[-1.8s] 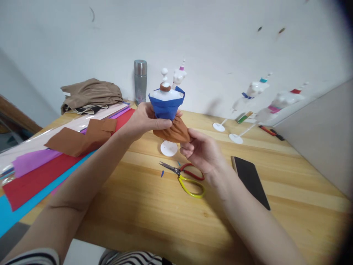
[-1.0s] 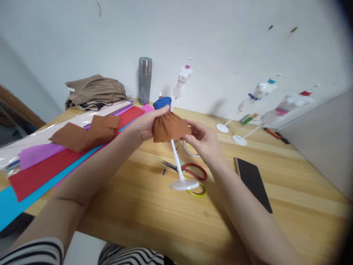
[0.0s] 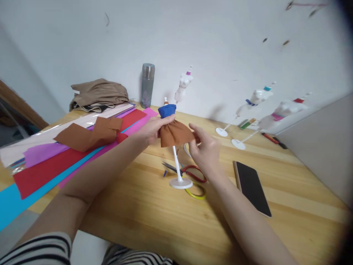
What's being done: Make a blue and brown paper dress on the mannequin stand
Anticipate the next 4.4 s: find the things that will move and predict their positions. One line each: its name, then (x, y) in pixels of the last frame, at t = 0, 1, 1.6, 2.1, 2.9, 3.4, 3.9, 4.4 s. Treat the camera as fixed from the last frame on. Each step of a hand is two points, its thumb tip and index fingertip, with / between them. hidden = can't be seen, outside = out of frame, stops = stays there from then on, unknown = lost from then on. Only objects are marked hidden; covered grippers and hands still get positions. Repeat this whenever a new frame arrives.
mini mannequin with blue and brown paper dress: (172, 127) (174, 130) (193, 143) (193, 146) (196, 147) (198, 150) (205, 143) (210, 141)
left hand: (177, 115)/(176, 120) (183, 116)/(182, 122) (199, 137)/(190, 146) (193, 141)/(187, 152) (197, 141)/(193, 152) unknown
right hand: (190, 138)/(184, 126) (205, 128)/(195, 123) (203, 123)/(198, 129) (199, 125)/(194, 127) (198, 130)/(192, 135) (198, 130)/(191, 136) (207, 123)/(199, 131) (212, 119)/(202, 124)

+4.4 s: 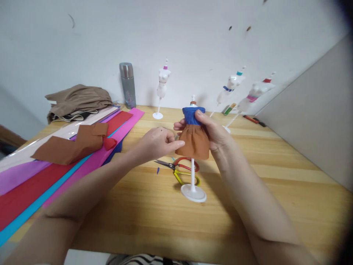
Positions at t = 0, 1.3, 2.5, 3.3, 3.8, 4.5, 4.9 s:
mini mannequin with blue and brown paper dress: (194, 132) (194, 132) (156, 114) (158, 118) (157, 119) (153, 118) (151, 117)
left hand: (180, 143)/(167, 149) (176, 151)/(168, 158) (156, 105)/(157, 110) (159, 110)/(159, 113) (158, 111)/(159, 114) unknown
right hand: (192, 110)/(184, 117) (194, 109)/(186, 118) (173, 133)/(167, 118) (181, 128)/(172, 113) (178, 130)/(170, 126) (178, 132)/(176, 141) (152, 153)/(155, 150)

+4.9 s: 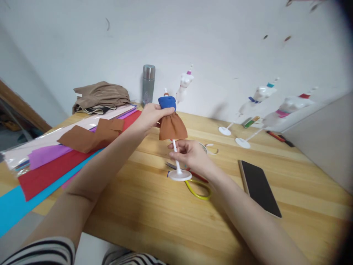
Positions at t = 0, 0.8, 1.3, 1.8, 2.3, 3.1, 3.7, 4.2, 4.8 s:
mini mannequin with blue and brown paper dress: (170, 119) (196, 101) (196, 102) (197, 103) (197, 102) (195, 101) (199, 100) (204, 101) (200, 104)
left hand: (176, 107)/(168, 114) (174, 121)/(173, 127) (181, 124)/(175, 132) (177, 124)/(175, 129) (183, 131)/(174, 138) (181, 128)/(176, 135) (172, 128)/(167, 136) (186, 125)/(187, 132) (191, 122)/(184, 135)
right hand: (167, 154)/(170, 152) (185, 138)/(182, 137) (189, 136)/(185, 137) (189, 135)/(188, 135) (186, 136)/(184, 136) (186, 136)/(182, 134) (185, 133)/(182, 136) (186, 133)/(187, 140) (185, 135)/(188, 143)

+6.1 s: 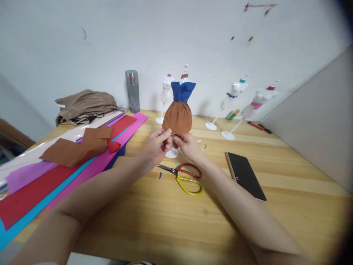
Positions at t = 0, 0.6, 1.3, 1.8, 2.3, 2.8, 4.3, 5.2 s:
mini mannequin with blue and brown paper dress: (179, 108) (181, 108) (184, 109) (195, 103) (188, 105) (175, 104) (184, 109) (184, 126)
left hand: (174, 128)/(167, 136) (170, 132)/(170, 137) (165, 132)/(172, 135) (165, 133)/(174, 133) (165, 131)/(170, 136) (186, 150)/(190, 158) (167, 143)/(162, 146) unknown
right hand: (170, 137)/(172, 144) (170, 136)/(174, 144) (172, 137)/(175, 144) (174, 133)/(174, 139) (172, 136)/(173, 145) (173, 139)/(168, 138) (168, 141)/(168, 137) (167, 149)/(172, 150)

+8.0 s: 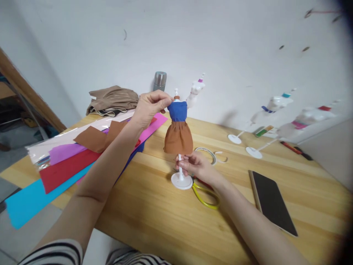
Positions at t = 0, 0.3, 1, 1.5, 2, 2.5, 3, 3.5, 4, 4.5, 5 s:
mini mannequin with blue and brown paper dress: (178, 128) (180, 127) (179, 128) (180, 130) (179, 132) (179, 132) (178, 132) (180, 133) (191, 139) (192, 131) (197, 130)
left hand: (174, 97)/(171, 103) (175, 97)/(173, 102) (176, 101)/(174, 103) (176, 109)/(176, 104) (177, 103)/(174, 106) (178, 104)/(174, 106) (175, 98)/(173, 105) (177, 99)/(174, 105) (174, 98)/(173, 104) (178, 111)/(176, 115) (181, 133)/(177, 136)
right hand: (177, 164)/(177, 163) (175, 164)/(177, 163) (173, 165)/(176, 164) (173, 166)/(175, 166) (171, 168)/(175, 171) (170, 167)/(175, 171) (170, 167)/(175, 170) (171, 166)/(175, 167) (181, 154)/(182, 160) (178, 153)/(180, 158) (178, 151)/(180, 155)

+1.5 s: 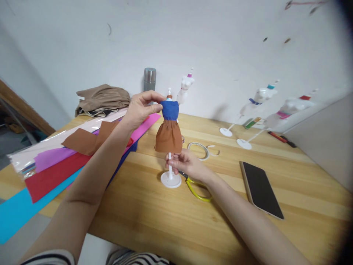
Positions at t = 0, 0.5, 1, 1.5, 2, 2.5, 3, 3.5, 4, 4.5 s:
mini mannequin with blue and brown paper dress: (170, 127) (169, 130) (169, 129) (169, 130) (170, 130) (182, 135) (184, 128) (189, 126) (193, 112) (195, 109)
left hand: (165, 106)/(164, 101) (165, 100)/(163, 104) (166, 101)/(163, 103) (163, 95)/(162, 103) (165, 96)/(162, 102) (162, 95)/(162, 102) (168, 108)/(166, 113) (173, 130)/(169, 133) (175, 138)/(173, 139) (188, 136)/(184, 138)
right hand: (165, 164)/(168, 163) (164, 166)/(168, 169) (163, 165)/(169, 168) (163, 165)/(168, 168) (164, 164)/(168, 165) (173, 151)/(175, 157) (171, 150)/(173, 155) (171, 149)/(173, 152) (175, 143)/(178, 145) (179, 144)/(178, 145)

